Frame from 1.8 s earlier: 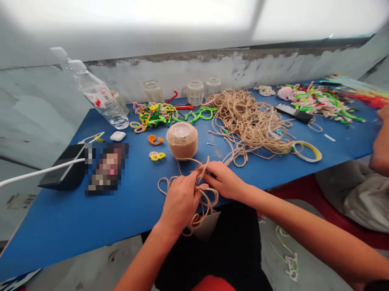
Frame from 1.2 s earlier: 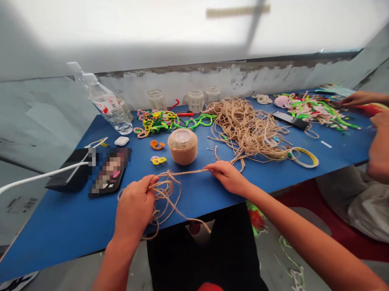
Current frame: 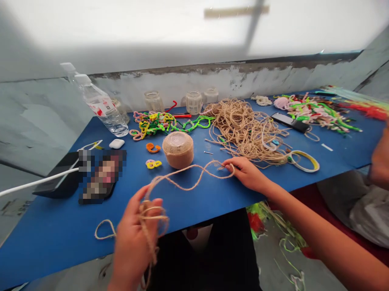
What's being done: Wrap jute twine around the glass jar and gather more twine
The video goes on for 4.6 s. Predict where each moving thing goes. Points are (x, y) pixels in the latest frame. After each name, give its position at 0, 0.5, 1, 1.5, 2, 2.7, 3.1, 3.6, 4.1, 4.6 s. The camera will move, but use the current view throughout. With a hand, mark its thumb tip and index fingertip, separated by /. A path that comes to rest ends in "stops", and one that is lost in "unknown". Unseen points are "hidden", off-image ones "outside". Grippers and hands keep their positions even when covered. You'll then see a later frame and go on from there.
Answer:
long length of jute twine: (152, 214) (204, 206) (194, 214) (209, 242) (199, 218) (191, 209) (133, 231) (176, 206) (205, 229) (205, 230)
right hand: (226, 167)/(221, 166) (208, 192)/(202, 194) (216, 190)/(213, 196) (228, 186)/(221, 188) (226, 195)/(219, 197) (223, 202)/(218, 203) (228, 182)/(223, 183) (234, 181)/(226, 183) (215, 187)/(210, 189) (226, 183)/(220, 184)

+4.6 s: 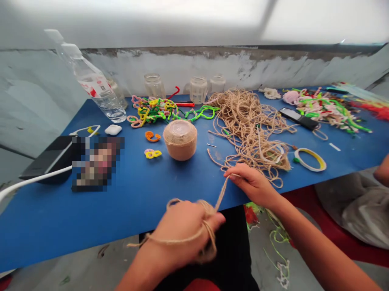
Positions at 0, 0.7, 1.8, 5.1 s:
long length of jute twine: (205, 225) (220, 222) (143, 182) (121, 212)
left hand: (218, 213)/(206, 231) (236, 203)/(227, 219) (134, 156)/(139, 139) unknown
right hand: (229, 177)/(222, 178) (224, 191)/(217, 192) (237, 190)/(232, 190) (237, 160)/(229, 166)

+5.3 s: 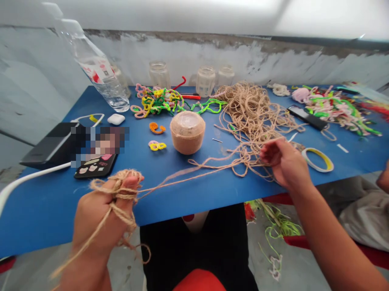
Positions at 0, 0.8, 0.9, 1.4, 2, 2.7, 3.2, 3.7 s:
long length of jute twine: (120, 198) (184, 200) (190, 201) (207, 198) (180, 203) (126, 204) (145, 197) (163, 202)
left hand: (136, 176)/(137, 179) (188, 193)/(197, 182) (189, 196)/(199, 184) (217, 203)/(214, 177) (186, 193)/(187, 189) (139, 185)/(135, 184) (156, 184)/(152, 176) (179, 193)/(173, 180)
right hand: (274, 138)/(266, 145) (227, 194)/(214, 184) (225, 188)/(216, 171) (215, 186)/(207, 180) (253, 163)/(252, 156) (253, 163)/(251, 156) (224, 203)/(216, 181) (226, 203)/(219, 199)

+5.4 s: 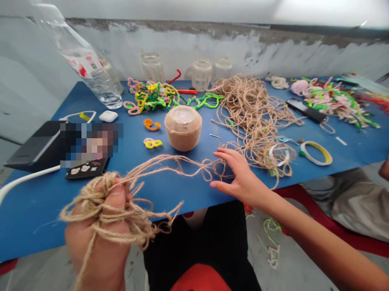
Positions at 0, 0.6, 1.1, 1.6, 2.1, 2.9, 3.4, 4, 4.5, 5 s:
long length of jute twine: hidden (174, 182) (200, 191) (191, 192) (178, 190) (182, 192) (181, 192) (165, 194) (152, 191) (157, 192)
small tangle of jute twine with green strands: (267, 158) (267, 158) (267, 158) (267, 158) (267, 158) (267, 158) (267, 158) (260, 155) (283, 155) (307, 156)
right hand: (212, 182)/(213, 156) (205, 175)/(204, 179) (203, 185)/(205, 191) (211, 181)/(207, 182) (210, 179)/(206, 173) (202, 185)/(201, 182) (207, 178)/(207, 180) (263, 154)/(264, 159) unknown

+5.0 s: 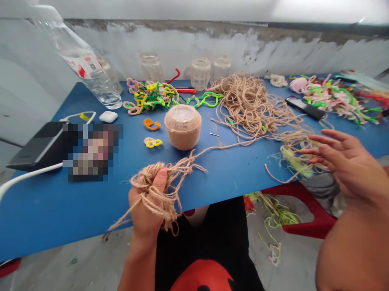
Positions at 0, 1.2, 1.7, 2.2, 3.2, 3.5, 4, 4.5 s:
long length of jute twine: (158, 190) (188, 197) (150, 204) (222, 213) (250, 186) (240, 191) (237, 223) (248, 176)
left hand: (164, 169)/(164, 171) (209, 214)/(206, 189) (148, 177)/(152, 171) (232, 223)/(239, 203) (242, 235)/(252, 205) (228, 203)/(242, 202) (241, 234)/(249, 237) (201, 183)/(205, 181)
right hand: (313, 144)/(320, 133) (192, 208)/(191, 210) (205, 250)/(208, 175) (228, 255)/(195, 196) (263, 151)/(262, 157) (243, 185)/(227, 170) (253, 261)/(211, 211) (230, 175)/(233, 175)

